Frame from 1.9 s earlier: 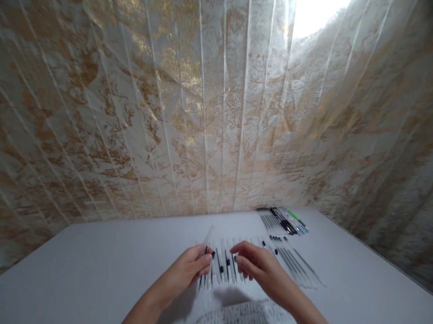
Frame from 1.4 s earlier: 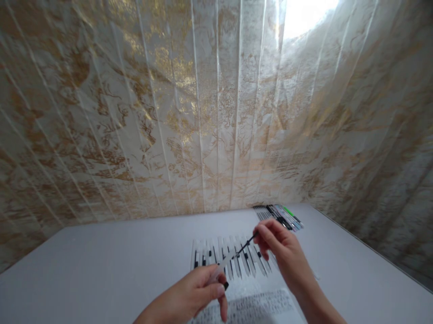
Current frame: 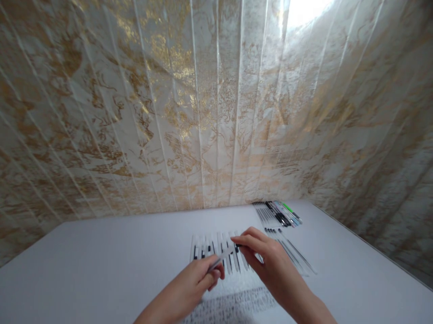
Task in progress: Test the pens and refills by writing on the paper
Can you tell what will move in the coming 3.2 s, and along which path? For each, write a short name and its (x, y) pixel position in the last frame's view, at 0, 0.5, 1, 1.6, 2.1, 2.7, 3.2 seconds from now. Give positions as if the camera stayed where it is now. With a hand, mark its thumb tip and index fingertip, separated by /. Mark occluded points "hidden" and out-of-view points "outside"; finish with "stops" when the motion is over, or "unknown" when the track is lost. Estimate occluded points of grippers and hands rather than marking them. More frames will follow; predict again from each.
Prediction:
clear pen barrel: (222, 257) (222, 260) (223, 265) (224, 270) (223, 267) (223, 270) (223, 264)
small black pen end cap: (237, 248) (236, 250) (238, 257) (237, 259) (236, 261) hidden hidden
left hand: (222, 275)/(224, 282) (217, 276)/(223, 284) (217, 279)/(223, 290) (218, 283)/(218, 295) (217, 276)/(213, 291) (213, 278)/(215, 293) (211, 273)/(214, 286)
right hand: (243, 247)/(229, 246) (239, 251)/(234, 254) (240, 257)/(234, 260) (237, 261)/(237, 264) (234, 247)/(248, 274) (232, 251)/(245, 269) (232, 251)/(245, 272)

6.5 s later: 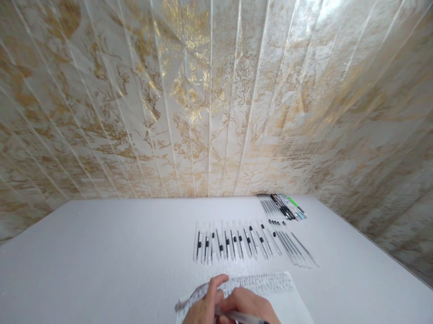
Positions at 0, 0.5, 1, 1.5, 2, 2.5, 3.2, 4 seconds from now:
clear pen barrel: hidden (235, 270) (315, 244) (308, 249) (314, 251) stops
clear pen barrel: (195, 242) (195, 242) (195, 242) (195, 242) (196, 232) (209, 222) (229, 235) (234, 244)
black ink refill: (198, 246) (198, 246) (198, 246) (198, 246) (202, 238) (205, 231) (251, 214) hidden

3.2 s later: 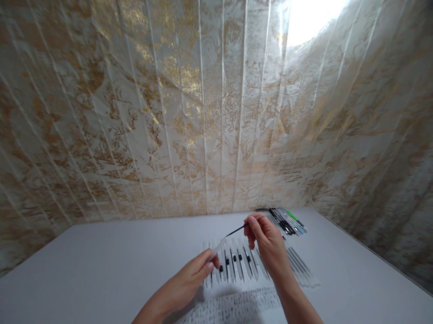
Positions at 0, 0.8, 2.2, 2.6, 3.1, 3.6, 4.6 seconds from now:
left hand: (217, 261)/(219, 272) (220, 256)/(229, 250) (207, 238)/(209, 246) (211, 243)/(212, 248) (208, 239)/(204, 253) (206, 238)/(203, 255) (209, 241)/(204, 260)
right hand: (250, 216)/(248, 226) (221, 242)/(219, 245) (220, 253)/(217, 254) (217, 252)/(217, 263) (217, 250)/(216, 263) (217, 250)/(217, 254) (217, 251)/(218, 256)

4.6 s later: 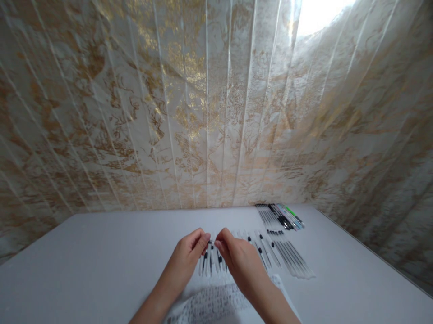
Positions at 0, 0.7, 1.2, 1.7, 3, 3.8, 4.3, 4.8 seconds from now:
clear pen barrel: (214, 242) (216, 241) (223, 247) (270, 269) (282, 307) (289, 300) (262, 307) (300, 241)
small black pen end cap: hidden hidden (214, 240) (291, 270) (305, 312) (318, 303) (291, 299) hidden
left hand: (210, 233)/(205, 250) (212, 236)/(211, 241) (211, 240)/(213, 242) (196, 248)/(202, 246) (237, 306)/(236, 301) (237, 311)/(234, 311) (239, 318)/outside (228, 300)/(231, 292)
right hand: (217, 242)/(218, 247) (219, 241)/(220, 247) (216, 248)/(220, 258) (258, 266)/(253, 271) (260, 297)/(264, 312) (264, 293)/(264, 300) (245, 310)/(242, 317) (294, 246)/(294, 250)

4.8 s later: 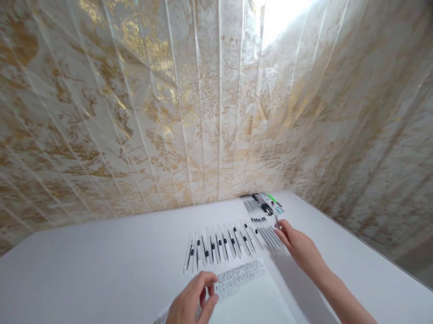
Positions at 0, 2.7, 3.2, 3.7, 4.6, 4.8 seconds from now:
clear pen barrel: (279, 226) (283, 239) stops
clear pen barrel: (187, 253) (191, 294) (190, 280) (193, 235) (198, 245) (197, 245)
black ink refill: (189, 258) (222, 284) (206, 250) (197, 228) hidden hidden
small black pen end cap: (192, 252) (192, 252) (192, 252) (189, 248) (184, 242) (186, 244)
left hand: (213, 294)/(216, 285) (199, 284)/(202, 294) (197, 276)/(201, 271) (199, 242)/(193, 230) (184, 232)/(184, 243) (187, 233)/(187, 247)
right hand: (274, 232)/(274, 234) (214, 283)/(219, 295) (196, 255)/(200, 266) (189, 241)/(192, 244) (198, 249)/(195, 246) (200, 249)/(194, 248)

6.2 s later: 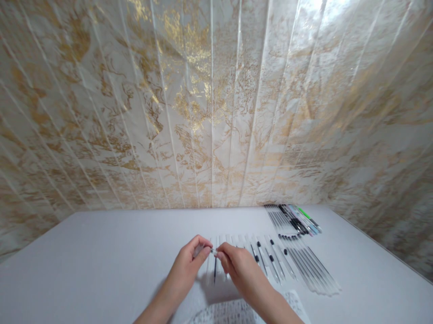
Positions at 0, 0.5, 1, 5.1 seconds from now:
clear pen barrel: (216, 254) (217, 252) (218, 252) (333, 254)
left hand: (212, 244)/(210, 252) (212, 247)/(213, 244) (212, 246)/(212, 244) (220, 280)/(221, 274)
right hand: (220, 253)/(219, 267) (220, 251)/(218, 264) (220, 250)/(219, 263) (331, 254)/(328, 252)

